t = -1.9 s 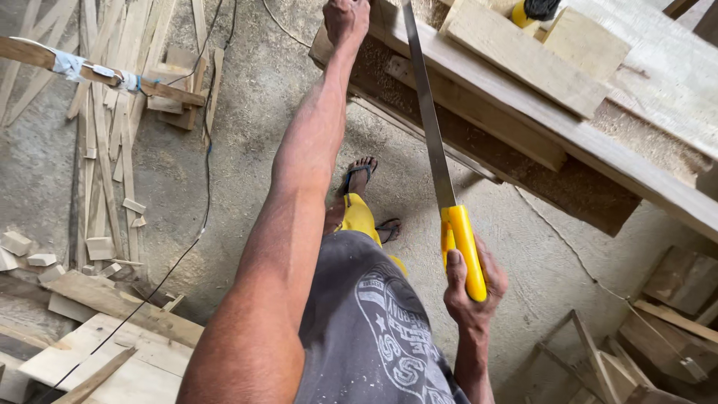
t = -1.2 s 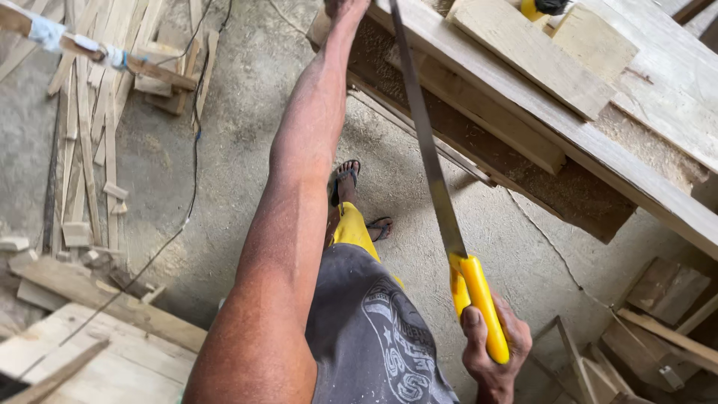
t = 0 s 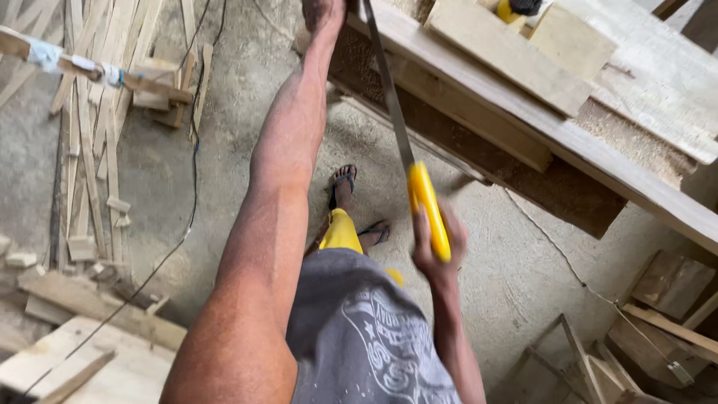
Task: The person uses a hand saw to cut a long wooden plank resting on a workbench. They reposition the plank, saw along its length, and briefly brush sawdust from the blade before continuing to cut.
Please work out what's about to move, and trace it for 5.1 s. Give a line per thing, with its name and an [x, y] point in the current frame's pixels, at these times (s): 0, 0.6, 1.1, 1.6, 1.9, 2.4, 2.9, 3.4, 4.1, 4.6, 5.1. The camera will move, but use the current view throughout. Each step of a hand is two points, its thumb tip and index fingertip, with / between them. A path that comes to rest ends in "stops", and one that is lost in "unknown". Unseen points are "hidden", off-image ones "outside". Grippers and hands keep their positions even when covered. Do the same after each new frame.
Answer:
hand saw with yellow handle: [402, 137] [401, 115] [391, 78] [402, 141] [395, 88] [384, 70] [403, 126] [411, 181] [383, 80] [397, 128] [417, 191]
left hand: outside outside/[342, 5] outside outside outside [334, 5]/[339, 5] outside [345, 1]/outside [337, 47]/[356, 11] [337, 34]/[340, 26] [345, 37]/[349, 26]
right hand: [422, 215]/[425, 207] [418, 191]/[421, 183] [406, 141]/[404, 141] [419, 221]/[421, 214] [409, 164]/[409, 166] [394, 127]/[393, 129] [420, 213]/[421, 211] [432, 290]/[431, 288] [395, 136]/[400, 125] [410, 205]/[410, 196] [435, 300]/[432, 309]

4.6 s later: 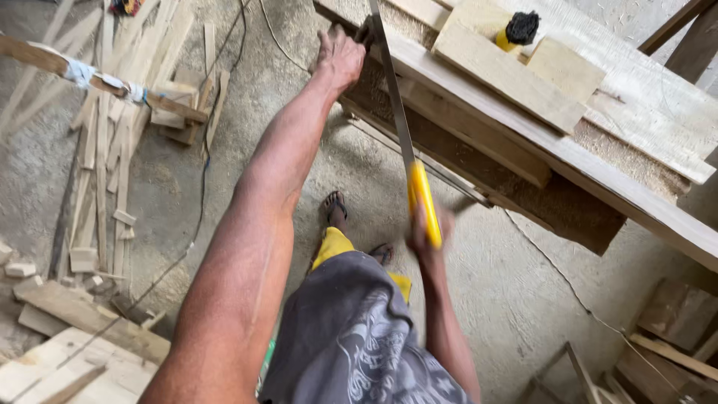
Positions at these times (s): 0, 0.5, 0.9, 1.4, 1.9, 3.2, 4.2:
hand saw with yellow handle: [404, 135] [422, 197] [398, 90] [394, 50] [410, 163] [412, 172] [395, 70]
left hand: [347, 60]/[350, 52] [354, 62]/[358, 52] [346, 61]/[347, 61] [349, 64]/[346, 60] [351, 59]/[352, 48] [350, 61]/[360, 60] [354, 46]/[354, 44]
right hand: [416, 207]/[416, 199] [442, 304]/[438, 313] [407, 146]/[405, 148] [406, 135]/[407, 135] [433, 256]/[431, 260] [434, 273]/[432, 279] [405, 129]/[401, 130]

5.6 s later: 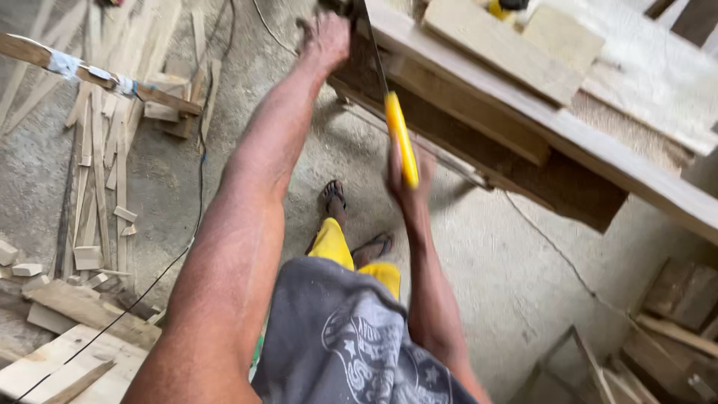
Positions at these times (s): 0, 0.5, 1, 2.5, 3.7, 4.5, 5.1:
hand saw with yellow handle: [385, 88] [376, 18] [392, 125] [367, 23] [384, 120] outside [369, 12]
left hand: [336, 39]/[333, 30] [334, 36]/[331, 33] [335, 37]/[342, 33] [334, 37]/[332, 33] [338, 64]/[341, 58] [337, 31]/[334, 34] [341, 52]/[338, 36]
right hand: [392, 142]/[392, 149] [385, 67]/[379, 75] [410, 217]/[408, 214] [375, 75]/[376, 96] [398, 188]/[400, 176] [371, 52]/[374, 74] [380, 86]/[385, 96]

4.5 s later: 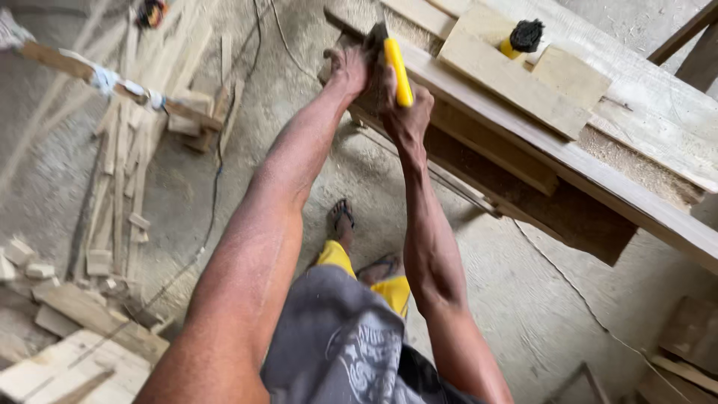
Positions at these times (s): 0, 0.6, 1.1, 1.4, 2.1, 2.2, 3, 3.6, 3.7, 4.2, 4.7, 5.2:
hand saw with yellow handle: [388, 43] [396, 59] [410, 171] [396, 91] [394, 68] [407, 134] [410, 175] [408, 161] [413, 197] [408, 138] [390, 56] [401, 154]
left hand: [362, 71]/[359, 72] [364, 88]/[363, 75] [368, 85]/[369, 80] [361, 89]/[362, 82] [360, 76]/[363, 75] [362, 76]/[365, 77] [363, 83]/[367, 78] [361, 81]/[369, 78] [360, 80]/[368, 79] [365, 77]/[367, 74] [359, 79]/[365, 74] [362, 88]/[367, 81]
right hand: [395, 93]/[396, 112] [401, 123]/[404, 132] [424, 284]/[423, 292] [400, 135]/[402, 152] [396, 110]/[395, 130] [414, 199]/[411, 194] [426, 280]/[422, 276] [422, 250]/[420, 239] [429, 307]/[427, 306] [414, 200]/[412, 192] [395, 99]/[395, 118] [412, 231]/[409, 225]

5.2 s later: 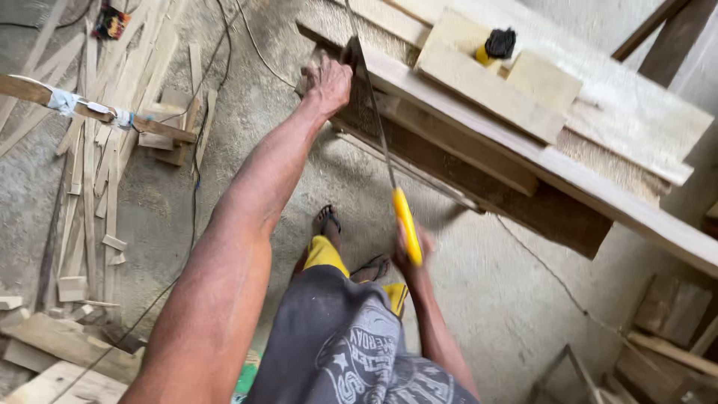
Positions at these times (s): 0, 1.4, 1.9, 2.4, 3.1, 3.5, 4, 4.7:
hand saw with yellow handle: [384, 146] [375, 86] [400, 193] [388, 144] [392, 156] [363, 41] [390, 142] [384, 133]
left hand: [337, 73]/[341, 64] [334, 50]/[332, 50] [339, 71]/[344, 62] [335, 57]/[338, 55] [336, 56]/[341, 54] [331, 55]/[333, 45] [334, 61]/[343, 54] [338, 61]/[343, 48]
right hand: [401, 224]/[399, 217] [380, 160]/[388, 163] [416, 294]/[416, 293] [407, 226]/[403, 228] [410, 244]/[408, 246] [381, 93]/[379, 105] [412, 238]/[411, 247] [399, 217]/[399, 212]

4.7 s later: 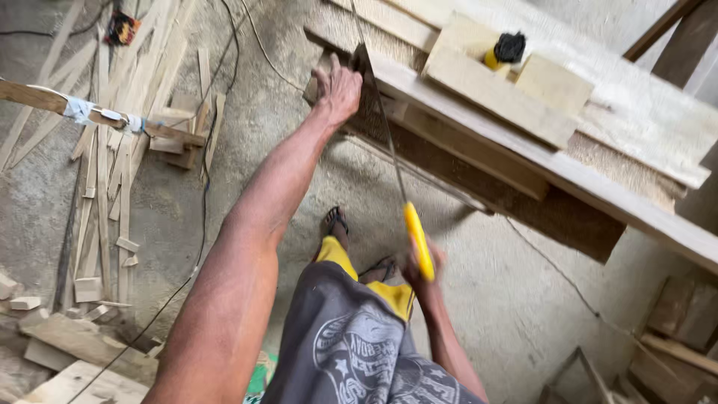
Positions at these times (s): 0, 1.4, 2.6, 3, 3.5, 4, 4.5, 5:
hand saw with yellow handle: [394, 157] [385, 114] [408, 212] [386, 110] [371, 76] [402, 186] [405, 200] [383, 99]
left hand: [349, 85]/[353, 73] [342, 50]/[344, 39] [353, 92]/[357, 83] [344, 91]/[348, 87] [347, 94]/[348, 84] [354, 90]/[357, 89] [351, 84]/[355, 74] [348, 90]/[351, 82]
right hand: [410, 240]/[409, 235] [398, 178]/[400, 174] [432, 328]/[430, 336] [397, 163]/[397, 165] [383, 128]/[387, 137] [417, 289]/[416, 288] [424, 297]/[422, 304] [392, 153]/[394, 156]

